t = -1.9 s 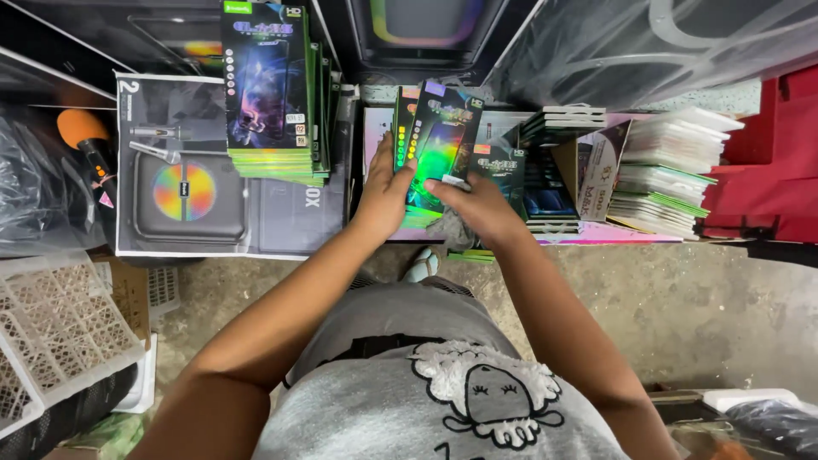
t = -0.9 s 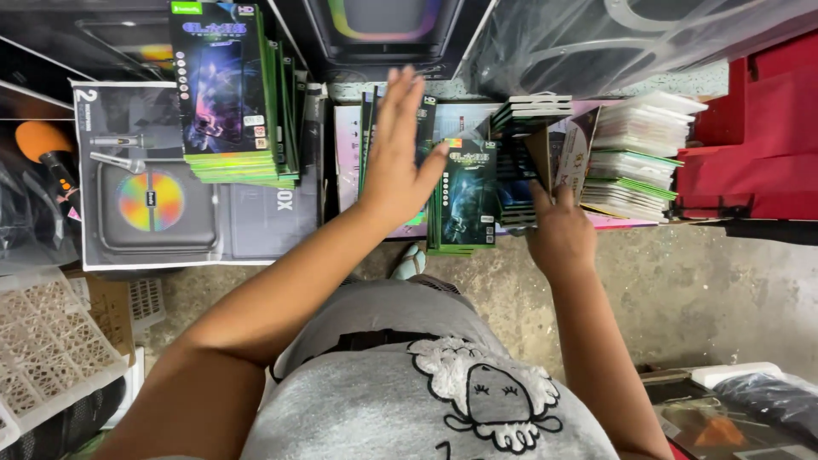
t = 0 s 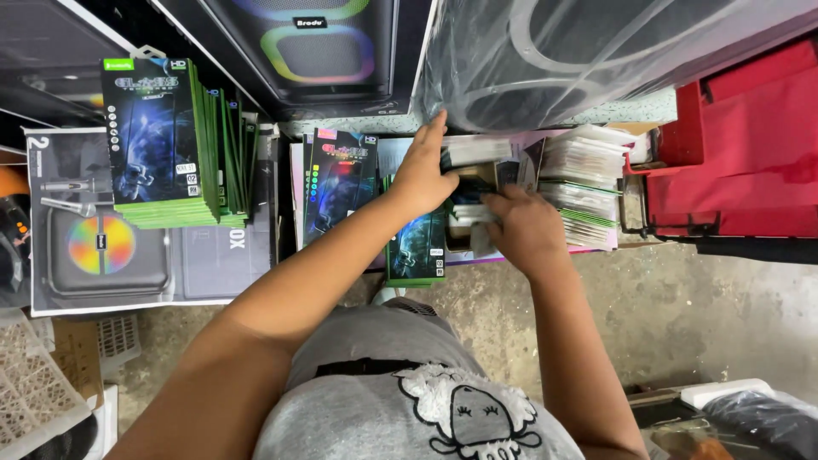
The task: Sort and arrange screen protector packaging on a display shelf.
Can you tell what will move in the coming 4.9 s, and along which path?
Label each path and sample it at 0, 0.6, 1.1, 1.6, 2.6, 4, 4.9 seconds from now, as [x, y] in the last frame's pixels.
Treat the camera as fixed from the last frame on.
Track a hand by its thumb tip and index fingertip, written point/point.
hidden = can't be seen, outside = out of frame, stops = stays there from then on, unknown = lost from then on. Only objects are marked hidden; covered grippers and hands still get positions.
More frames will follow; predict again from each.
bundle of holographic screen protector packs: [473, 172] [483, 147] [450, 96] [424, 190] [437, 181] [494, 153] [484, 167]
open M&K cardboard box: [488, 192] [488, 192] [471, 198] [484, 178] [498, 172] [504, 301] [514, 297]
gray cleaning cloth: [482, 238] [500, 165] [467, 259] [481, 259] [482, 271] [506, 380] [512, 384]
left hand: [454, 175]/[440, 110] [467, 169]/[468, 126] [434, 91]/[407, 40] [428, 147]/[410, 118] [446, 187]/[431, 163] [507, 156]/[470, 146] [451, 143]/[437, 156]
right hand: [488, 230]/[483, 203] [483, 170]/[506, 127] [463, 257]/[467, 226] [481, 243]/[507, 206] [517, 209]/[496, 228] [527, 347]/[519, 358] [535, 350]/[525, 362]

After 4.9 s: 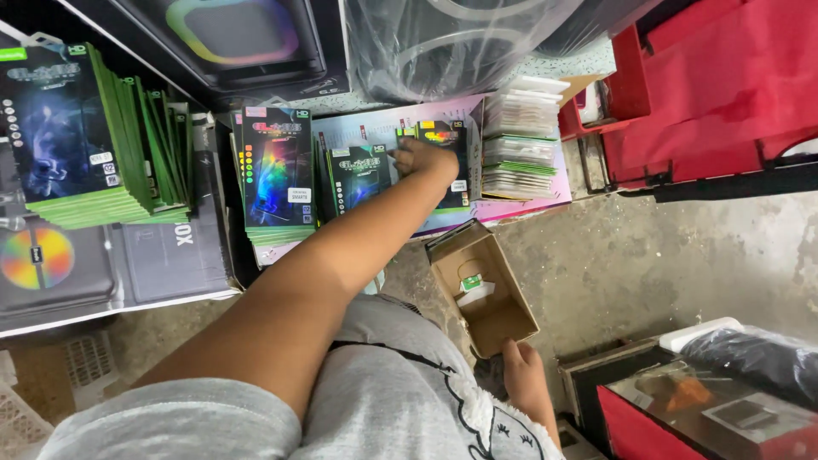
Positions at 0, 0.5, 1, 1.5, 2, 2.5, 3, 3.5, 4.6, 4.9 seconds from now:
bundle of holographic screen protector packs: [441, 160] [402, 199] stops
open M&K cardboard box: [482, 289] [478, 276] [299, 307] hidden hidden hidden hidden hidden hidden hidden
gray cleaning cloth: [489, 376] [519, 368] [403, 367] hidden hidden hidden outside [92, 293] [198, 178] [192, 182]
black and green screen protector pack: [58, 124] [58, 124] [58, 124] [58, 124] [58, 124] [58, 124] [58, 124] [58, 124] [169, 150] [168, 143]
left hand: [403, 140]/[392, 154] [422, 259]/[446, 175] [82, 251]/[192, 236] outside outside outside outside [64, 305]/[55, 293] [98, 207]/[83, 167] [95, 207]/[76, 151]
right hand: [508, 340]/[501, 352] [537, 325]/[536, 328] [434, 270]/[439, 254] unknown

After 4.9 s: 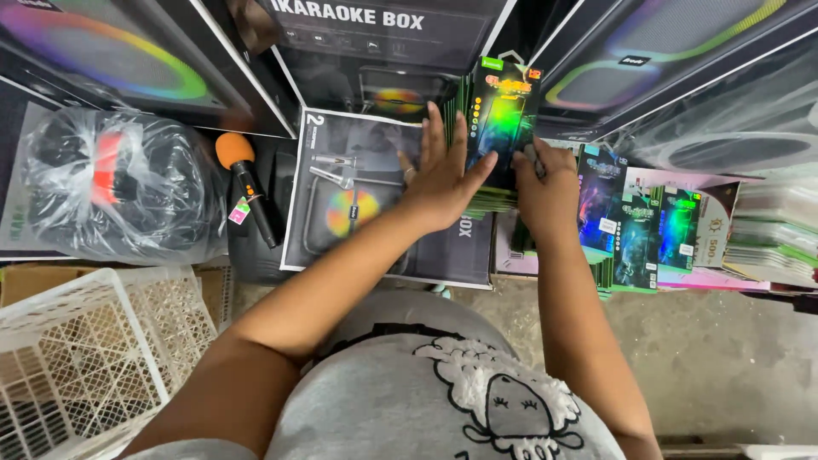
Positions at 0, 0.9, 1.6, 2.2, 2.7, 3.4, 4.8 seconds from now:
gray cleaning cloth: [533, 160] [551, 82] [410, 96] [387, 134] [379, 185] [454, 230] [351, 197]
black and green screen protector pack: [502, 123] [431, 189] [413, 197] [394, 184] [380, 166] [387, 157] [369, 176]
left hand: [494, 160]/[455, 113] [424, 160]/[438, 144] [365, 125]/[422, 141] [354, 122]/[393, 137] [341, 114]/[383, 129] [342, 112]/[391, 121] [324, 147]/[402, 158]
right hand: [520, 157]/[534, 137] [578, 114]/[586, 59] [412, 155]/[383, 113] [389, 225]/[351, 187] [389, 265]/[353, 249] [457, 214]/[448, 185] [377, 255]/[353, 202]

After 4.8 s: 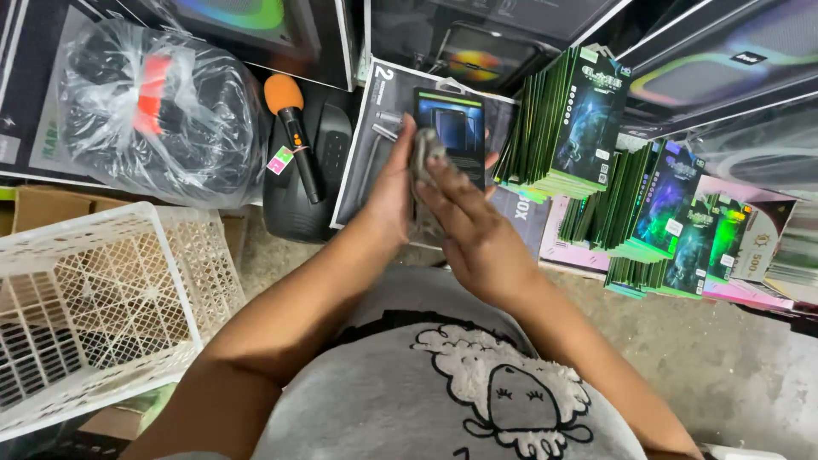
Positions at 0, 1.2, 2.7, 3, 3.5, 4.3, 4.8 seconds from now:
gray cleaning cloth: [427, 172] [330, 188] [392, 178] [468, 206] [583, 209] [552, 212] [457, 78]
black and green screen protector pack: [449, 153] [361, 136] [374, 109] [372, 108] [347, 85] stops
black and green screen protector pack: [591, 118] [591, 118] [591, 118] [591, 118] [591, 118] [518, 111] [395, 157]
left hand: [399, 117]/[477, 140] [323, 93]/[395, 103] [343, 86]/[363, 77] [342, 84]/[353, 72] [499, 119]/[495, 85] [474, 98]/[478, 65] [373, 128]/[394, 118]
right hand: [442, 236]/[430, 178] [371, 246]/[325, 223] [395, 164]/[413, 144] [471, 202]/[465, 186] [598, 169]/[592, 160] [540, 182]/[552, 144] [482, 115]/[468, 68]

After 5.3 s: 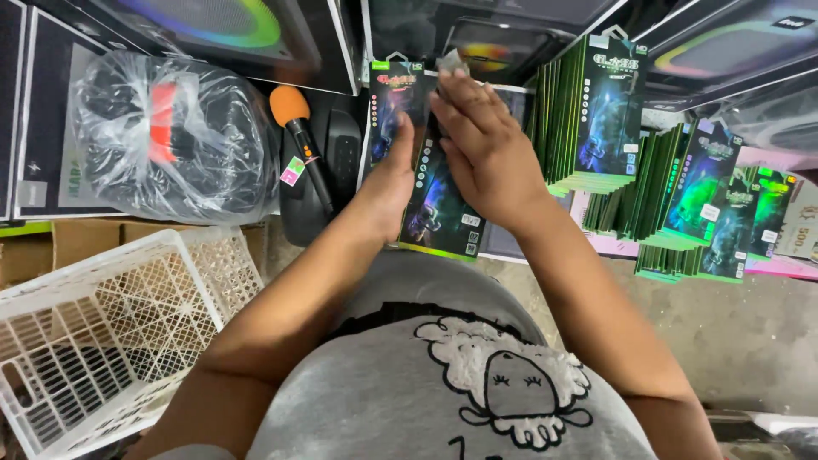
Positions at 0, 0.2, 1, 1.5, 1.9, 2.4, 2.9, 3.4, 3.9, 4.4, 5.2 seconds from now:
gray cleaning cloth: [451, 66] [457, 75] [405, 154] [477, 194] [508, 189] [504, 160] [447, 148] [396, 137] [436, 216] [491, 238] [485, 253]
black and green screen protector pack: [447, 179] [459, 182] [426, 148] [380, 127] [447, 124] [455, 163] [456, 182] [430, 135] [409, 133] [477, 128] [470, 147]
left hand: [401, 116]/[448, 118] [406, 116]/[455, 116] [387, 98]/[411, 106] [329, 91]/[364, 87] [405, 103]/[404, 86] [422, 119]/[475, 138] [432, 133]/[475, 141] [384, 102]/[446, 100] [375, 102]/[414, 92] [447, 146]/[433, 103] [433, 190]/[442, 148]
right hand: [449, 140]/[437, 95] [458, 152]/[444, 110] [430, 226]/[406, 207] [481, 193]/[464, 185] [479, 175]/[484, 146] [518, 183]/[503, 127] [466, 149]/[456, 102] [419, 213]/[391, 175] [427, 230]/[425, 208] [489, 189]/[484, 182] [475, 197]/[503, 161]

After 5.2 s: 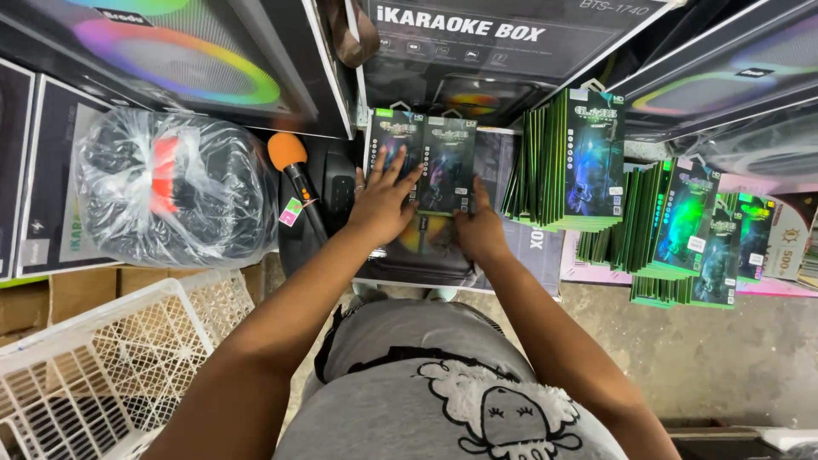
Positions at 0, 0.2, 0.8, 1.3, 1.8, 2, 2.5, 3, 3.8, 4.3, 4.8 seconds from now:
gray cleaning cloth: [470, 266] [471, 266] [627, 205] [609, 197] [556, 254] [577, 208] [515, 122] [499, 160] [478, 208] [518, 222] [505, 197]
black and green screen protector pack: [447, 165] [448, 165] [466, 137] [466, 137] [466, 137] [466, 137] [466, 137] [466, 137] hidden hidden hidden
black and green screen protector pack: [594, 153] [594, 153] [594, 153] [605, 138] [548, 152] [503, 160] [494, 205] [477, 177] [431, 130] [477, 145] [465, 185]
left hand: [415, 208]/[422, 167] [415, 207]/[422, 167] [541, 201]/[535, 140] [567, 211]/[542, 142] [502, 147]/[510, 124] [473, 160]/[476, 131] [457, 162]/[497, 185] [420, 137]/[470, 149] [380, 108]/[429, 112] [428, 145]/[418, 124] [411, 151]/[473, 177]
right hand: [457, 212]/[482, 177] [458, 212]/[486, 177] [650, 197]/[653, 170] [595, 185]/[612, 172] [554, 213]/[548, 196] [591, 207]/[583, 170] [519, 143]/[510, 103] [470, 176]/[450, 130] [495, 222]/[465, 206] [491, 215]/[500, 197] [516, 215]/[511, 179]

